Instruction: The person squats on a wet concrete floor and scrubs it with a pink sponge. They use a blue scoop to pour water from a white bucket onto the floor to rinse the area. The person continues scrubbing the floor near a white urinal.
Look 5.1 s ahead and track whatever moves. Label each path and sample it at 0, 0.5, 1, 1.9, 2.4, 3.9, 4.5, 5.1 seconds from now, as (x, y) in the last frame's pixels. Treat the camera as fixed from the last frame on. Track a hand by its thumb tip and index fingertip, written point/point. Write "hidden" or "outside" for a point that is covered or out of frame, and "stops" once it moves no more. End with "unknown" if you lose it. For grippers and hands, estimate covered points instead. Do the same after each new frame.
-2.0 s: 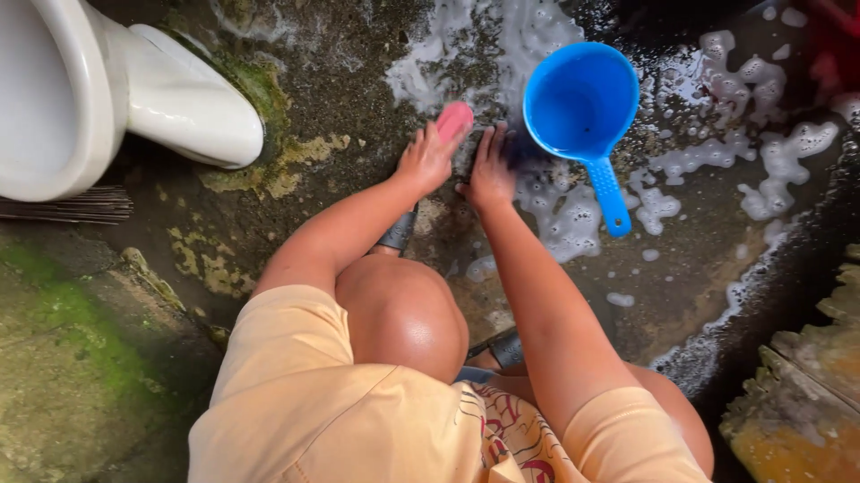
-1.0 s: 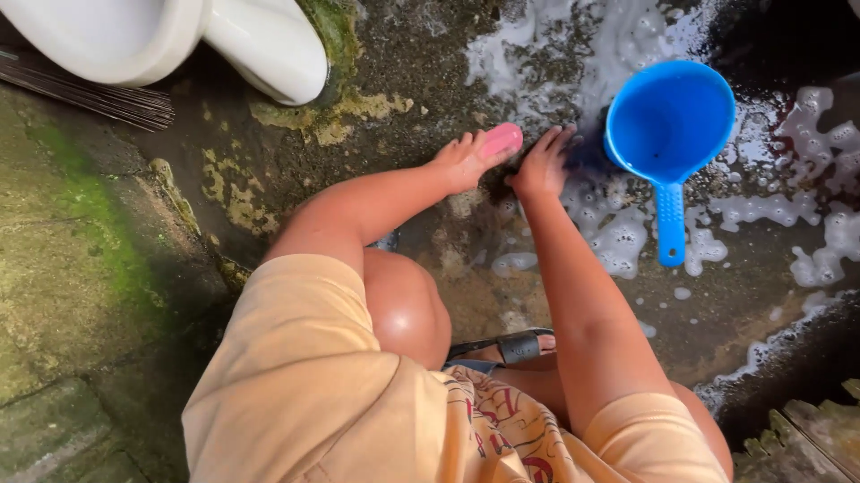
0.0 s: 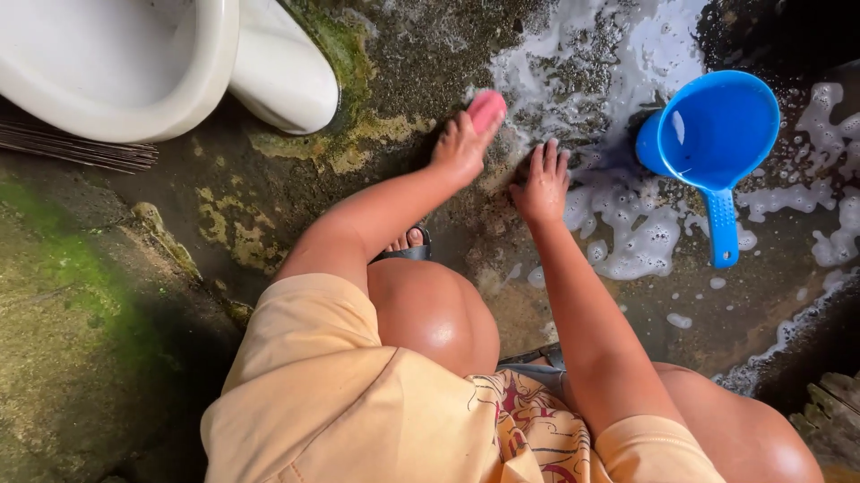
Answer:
pink scrub brush: (485, 111) (536, 138) (557, 136) (474, 143) (457, 142) (380, 97) (461, 147) (458, 84)
blue plastic scoop: (715, 136) (715, 136) (719, 133) (589, 111) stops
left hand: (470, 150)/(488, 117) (525, 168)/(532, 152) (526, 169)/(563, 141) (464, 172)/(455, 143) (451, 166)/(467, 147) (414, 123)/(388, 108) (457, 174)/(475, 145) (466, 121)/(470, 81)
right hand: (513, 190)/(541, 149) (538, 170)/(558, 137) (639, 145)/(673, 125) (486, 186)/(492, 165) (456, 197)/(481, 146) (450, 194)/(477, 142) (475, 174)/(479, 167) (484, 176)/(487, 144)

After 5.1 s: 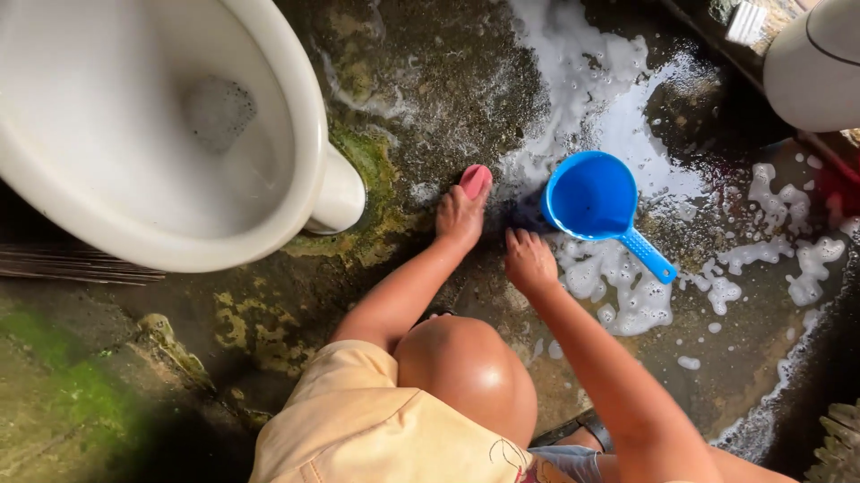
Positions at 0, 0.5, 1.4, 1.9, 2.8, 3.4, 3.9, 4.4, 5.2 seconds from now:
pink scrub brush: (474, 182) (491, 183) (477, 174) (474, 190) (443, 180) (506, 189) (601, 167) (802, 111) (679, 154)
blue plastic scoop: (593, 200) (595, 195) (547, 169) (531, 160) (546, 146) (566, 170) (622, 158) (846, 115) (708, 151)
left hand: (482, 212)/(487, 180) (482, 204)/(500, 183) (477, 202)/(461, 189) (489, 207)/(480, 196) (469, 202)/(465, 191) (544, 220)/(502, 204) (630, 195)/(606, 192) (801, 161)/(793, 136) (717, 154)/(684, 157)
right hand: (509, 260)/(509, 232) (554, 225)/(557, 217) (529, 211)/(529, 205) (512, 214)/(508, 212) (530, 189)/(526, 183) (556, 203)/(565, 189) (667, 191)/(679, 183) outside outside

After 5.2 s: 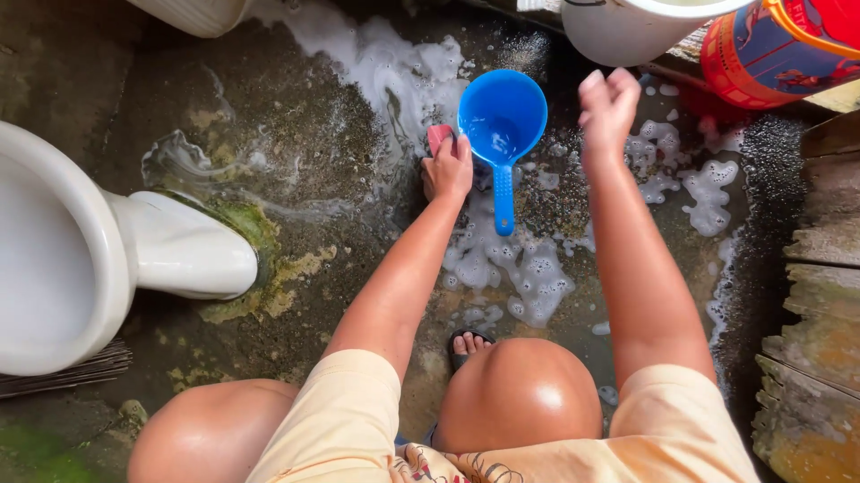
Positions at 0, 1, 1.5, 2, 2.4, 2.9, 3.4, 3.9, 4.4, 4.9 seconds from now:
pink scrub brush: (439, 142) (450, 148) (425, 128) (384, 96) (564, 132) (534, 149) (530, 153) (471, 140) (329, 165) (357, 223)
blue plastic scoop: (503, 122) (515, 122) (460, 155) (480, 86) (681, 113) (599, 148) (573, 165) (581, 118) (405, 149) (399, 191)
white bucket: (634, 24) (657, 34) (607, 114) (569, 161) (569, 161) (598, 150) (596, 143) (602, 139) stops
left hand: (459, 134)/(458, 140) (482, 146)/(476, 162) (426, 176)/(406, 170) (404, 116)/(405, 108) (587, 123)/(587, 121) (551, 169)/(551, 147) (540, 177)/(546, 150) (487, 148)/(471, 116) (326, 158)/(327, 142) (386, 238)/(361, 236)
right hand: (592, 79)/(613, 73) (645, 63)/(637, 67) (582, 200)/(580, 203) (487, 244)/(474, 207) (578, 207)/(592, 199) (611, 205)/(618, 198) (572, 209)/(574, 218) (612, 221)/(591, 202) (437, 232)/(424, 212) (419, 246)/(421, 230)

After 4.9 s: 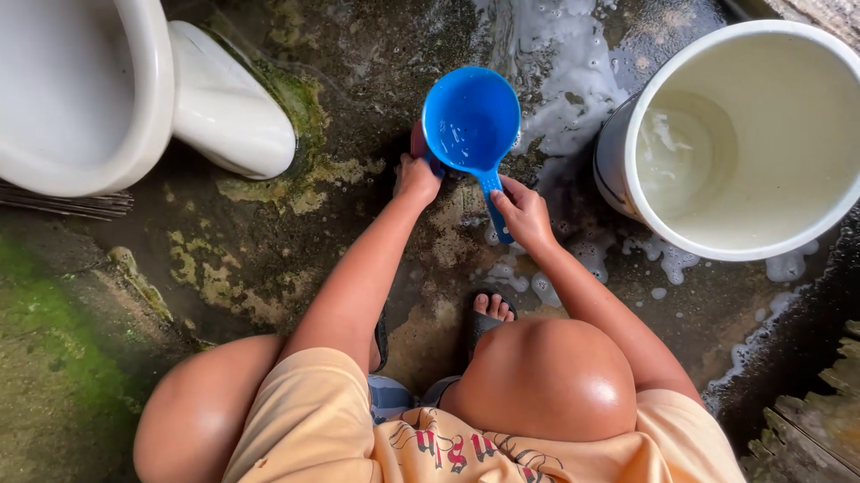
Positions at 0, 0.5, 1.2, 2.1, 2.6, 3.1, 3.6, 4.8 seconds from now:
pink scrub brush: (418, 142) (419, 163) stops
white bucket: (736, 141) (736, 141) (724, 110) (635, 58) (624, 56) (614, 58) (605, 61) (761, 82)
left hand: (446, 170)/(417, 159) (474, 106)/(487, 73) (602, 170)/(588, 159) (551, 159)/(546, 157) (551, 160)/(556, 153) (552, 154)/(564, 148) (552, 151)/(566, 143) (670, 147)/(644, 139)
right hand: (494, 193)/(499, 176) (567, 181)/(570, 166) (617, 192)/(621, 202) (554, 177)/(607, 144) (546, 172)/(627, 145) (540, 169)/(625, 137) (540, 172)/(628, 134) (670, 166)/(681, 171)

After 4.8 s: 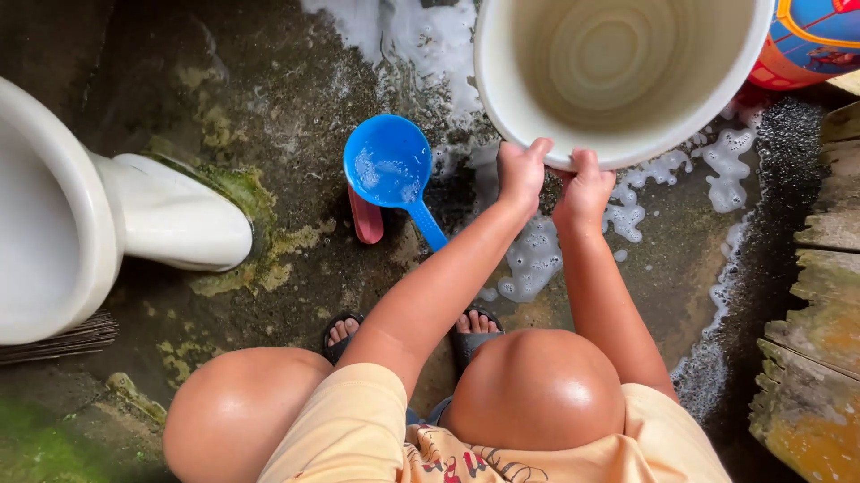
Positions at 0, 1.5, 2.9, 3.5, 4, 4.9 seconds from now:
pink scrub brush: (364, 215) (364, 215) (364, 215) (364, 215) (372, 223) (360, 197)
blue plastic scoop: (388, 164) (388, 164) (388, 164) (388, 164) (388, 164) (386, 183)
white bucket: (621, 60) (599, 95) outside outside outside hidden
left hand: (563, 137)/(544, 136) (512, 155)/(500, 164) outside (484, 88)/(485, 82) (348, 194)/(344, 191) (347, 215)/(336, 204)
right hand: (578, 151)/(593, 151) (569, 180)/(569, 187) outside (494, 120)/(488, 106) (398, 178)/(381, 169) (357, 225)/(365, 213)

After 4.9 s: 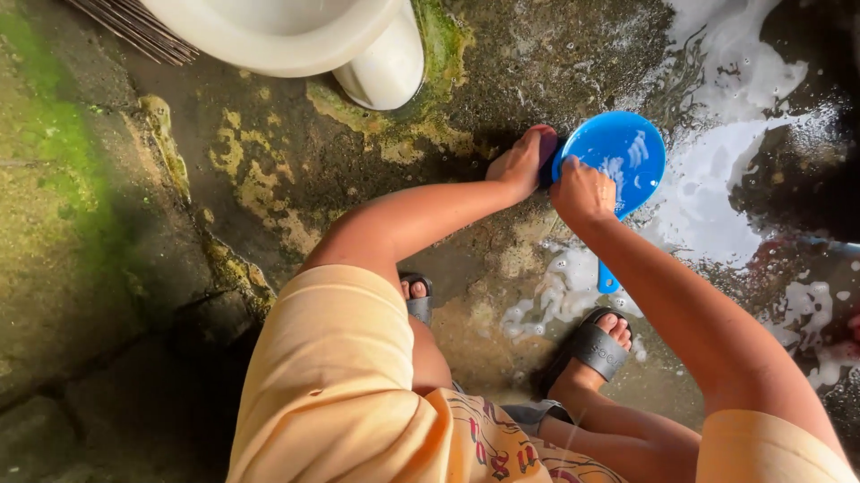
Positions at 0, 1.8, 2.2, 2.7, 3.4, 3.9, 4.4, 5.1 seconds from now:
pink scrub brush: (543, 142) (426, 143) (406, 147) (382, 165) (389, 186) (397, 207) (384, 182) (383, 184)
blue plastic scoop: (611, 168) (509, 156) stops
left hand: (545, 159)/(544, 141) (420, 173)/(430, 165) (403, 159)/(402, 152) (385, 163)/(385, 159) (388, 184)/(387, 179) (396, 190)/(394, 184) (393, 208)/(396, 188) (393, 198)/(387, 186)
right hand: (558, 183)/(569, 176) (406, 154)/(407, 145) (437, 182)/(434, 145) (408, 226)/(415, 168) (403, 239)/(409, 173) (407, 242)/(413, 176) (406, 244)/(416, 178) (409, 245)/(436, 181)

